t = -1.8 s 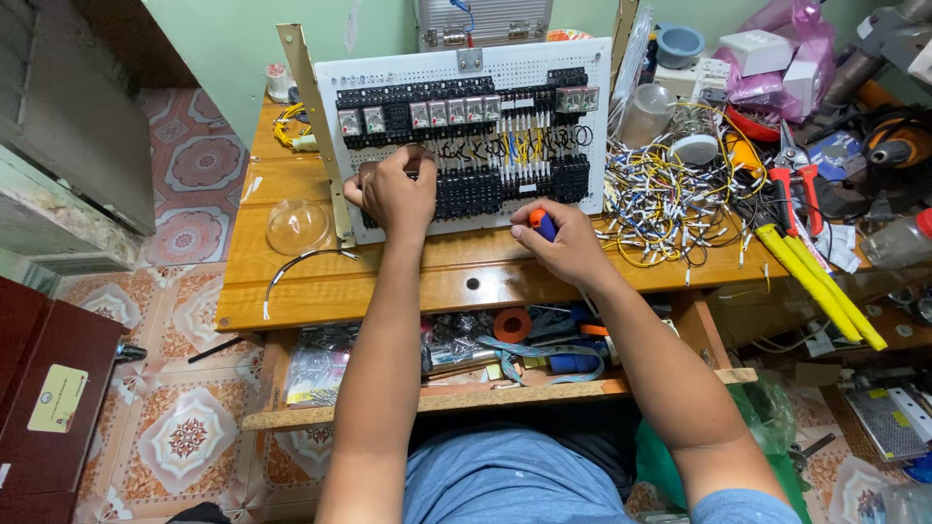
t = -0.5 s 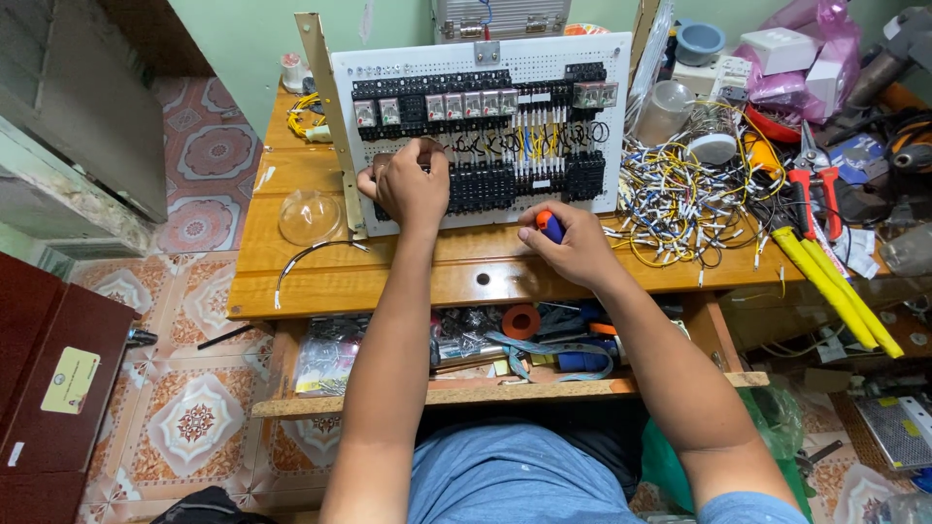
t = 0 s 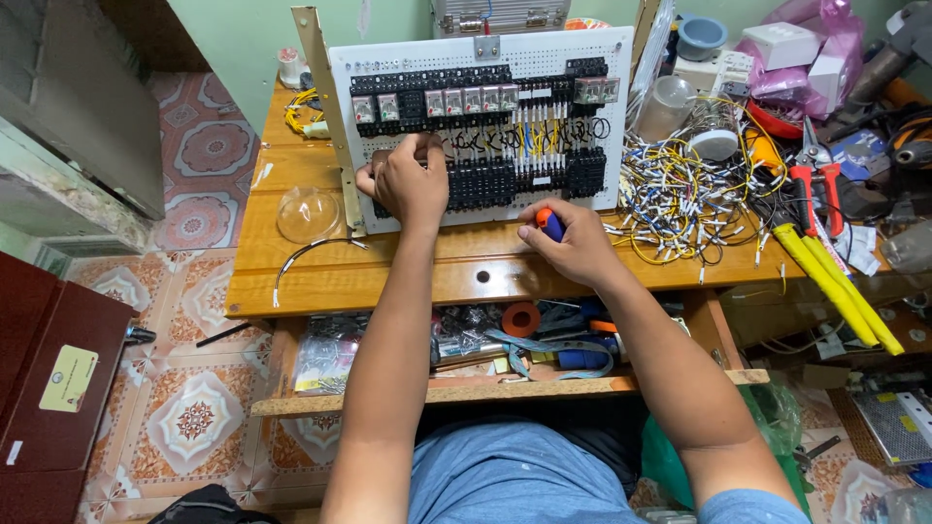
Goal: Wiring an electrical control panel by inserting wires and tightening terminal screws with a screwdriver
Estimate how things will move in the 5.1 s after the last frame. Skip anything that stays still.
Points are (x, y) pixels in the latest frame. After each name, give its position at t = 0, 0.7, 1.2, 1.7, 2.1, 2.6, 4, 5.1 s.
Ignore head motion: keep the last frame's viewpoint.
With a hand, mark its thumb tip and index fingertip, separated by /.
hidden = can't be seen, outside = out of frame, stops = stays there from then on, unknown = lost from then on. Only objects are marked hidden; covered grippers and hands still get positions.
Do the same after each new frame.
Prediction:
orange and blue screwdriver: (552, 224) (539, 199) (469, 149) (448, 135) hidden hidden hidden (446, 168)
right hand: (522, 233)/(522, 219) (503, 214)/(504, 189) (460, 159)/(461, 150) (446, 146)/(443, 137) (444, 144)/(432, 137) (432, 153)/(451, 150) (440, 147)/(428, 127) (437, 158)/(431, 140)

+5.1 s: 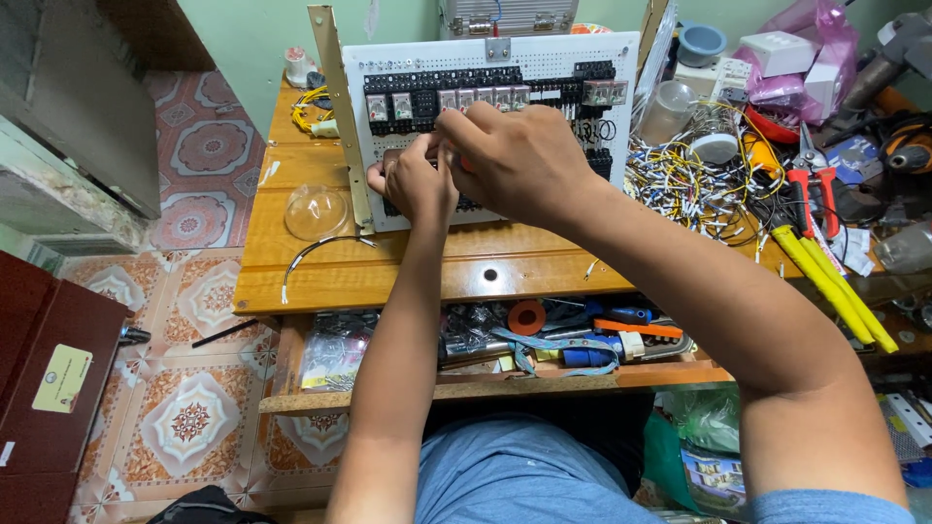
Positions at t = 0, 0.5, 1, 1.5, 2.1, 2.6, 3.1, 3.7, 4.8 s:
orange and blue screwdriver: (466, 164) (527, 154) (574, 190) (558, 197) (548, 204) (547, 207) (547, 207) (543, 210) (542, 214)
left hand: (445, 143)/(443, 143) (436, 149)/(442, 144) (450, 159)/(447, 143) (440, 164)/(440, 150) (431, 156)/(438, 155) (443, 151)/(449, 144) (450, 153)/(452, 138) (461, 152)/(452, 135) (452, 152)/(450, 144)
right hand: (457, 155)/(453, 136) (526, 149)/(538, 132) (591, 171)/(595, 168) (572, 180)/(576, 177) (560, 185)/(565, 180) (557, 187)/(564, 183) (556, 190)/(563, 184) (554, 192)/(561, 187) (551, 195)/(558, 188)

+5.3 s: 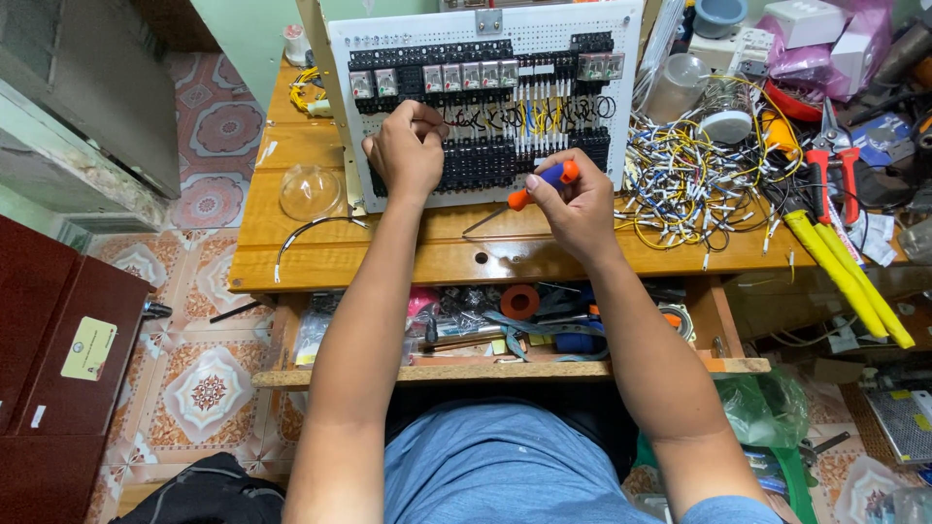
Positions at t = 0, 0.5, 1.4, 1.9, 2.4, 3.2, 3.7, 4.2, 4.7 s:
orange and blue screwdriver: (523, 196) (524, 198) (523, 198) (522, 184) (492, 171) (441, 158) (444, 156) (448, 154) hidden
right hand: (530, 176)/(539, 171) (530, 176)/(539, 170) (529, 178)/(536, 171) (543, 175)/(551, 164) (494, 184)/(503, 163) (418, 183)/(420, 145) (452, 178)/(429, 152) (422, 185)/(433, 153) (446, 183)/(425, 147)

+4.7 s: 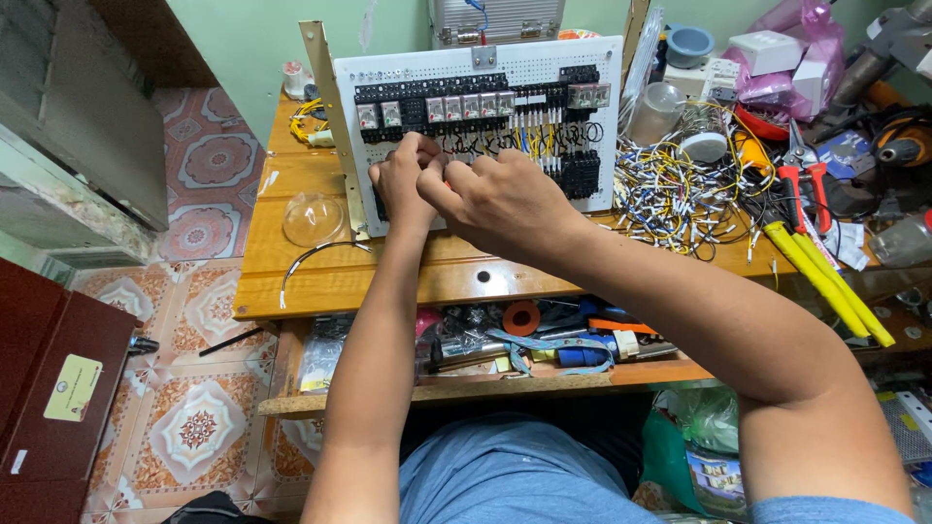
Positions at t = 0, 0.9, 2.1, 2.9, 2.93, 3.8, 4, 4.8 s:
right hand: (455, 205)/(435, 172) (444, 202)/(437, 170) (601, 181)/(600, 186) (595, 183)/(598, 189) stops

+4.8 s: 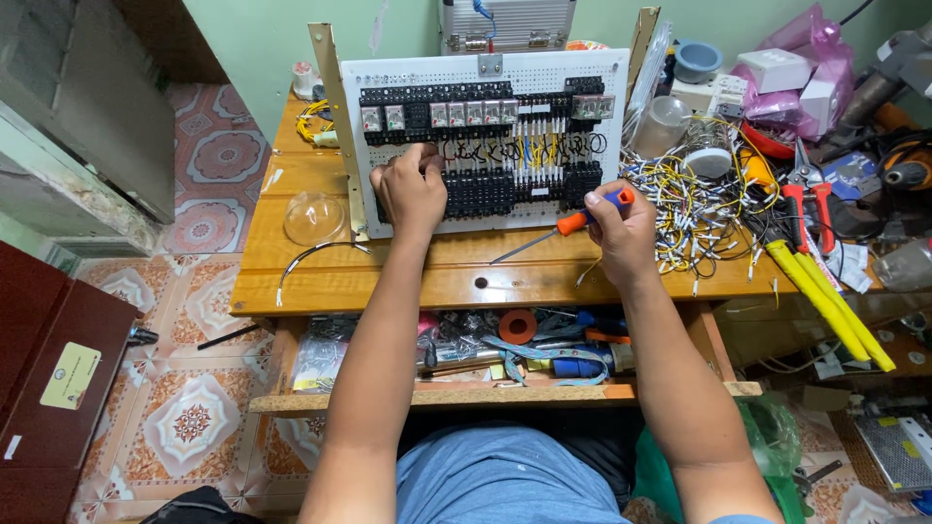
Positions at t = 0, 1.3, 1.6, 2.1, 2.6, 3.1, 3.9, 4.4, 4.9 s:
orange and blue screwdriver: (571, 223) (687, 256) (684, 256) (686, 246) (623, 272) (592, 262) (591, 236) (570, 250) (596, 229)
short dark jumper wire: (443, 151) hidden hidden hidden hidden (460, 163) stops
short yellow jumper wire: (590, 269) (590, 269) (590, 269) (590, 269) (587, 281) (556, 265) (539, 243) (532, 224) (536, 215)
left hand: (435, 160)/(436, 156) (442, 168)/(440, 162) (436, 170)/(434, 167) (441, 169)/(439, 165) (440, 174)/(437, 168) (445, 174)/(442, 171) (524, 234)/(527, 241) (535, 237)/(543, 215) (529, 236)/(530, 216)
right hand: (588, 195)/(590, 202) (666, 270)/(673, 257) (671, 270)/(677, 259) (676, 254)/(670, 236) (619, 279)/(610, 258) (586, 269)/(583, 250) (559, 239)/(562, 232) (543, 250)/(541, 230) (567, 223)/(571, 220)

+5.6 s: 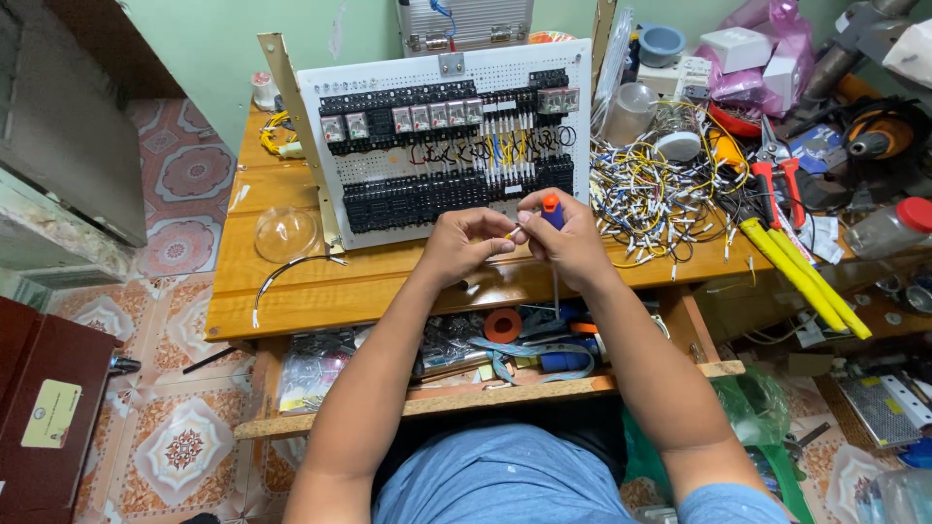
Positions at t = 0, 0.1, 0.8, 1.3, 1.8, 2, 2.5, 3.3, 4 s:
short yellow jumper wire: (514, 233) (517, 231) (510, 238) (498, 238) (511, 218) (510, 214) (509, 221) (385, 149) (398, 162)
left hand: (517, 247)/(517, 224) (519, 245)/(519, 224) (507, 227)/(510, 216) (495, 229)/(501, 224) (507, 220)/(503, 205) (513, 223)/(511, 206) (504, 227)/(505, 218) (383, 158)/(375, 162) (400, 159)/(394, 160)
right hand: (519, 215)/(521, 205) (522, 211)/(523, 204) (526, 222)/(526, 203) (520, 232)/(517, 216) (507, 232)/(512, 219) (519, 219)/(527, 216) (516, 229)/(521, 221) (512, 229)/(517, 222) (509, 233)/(513, 225)

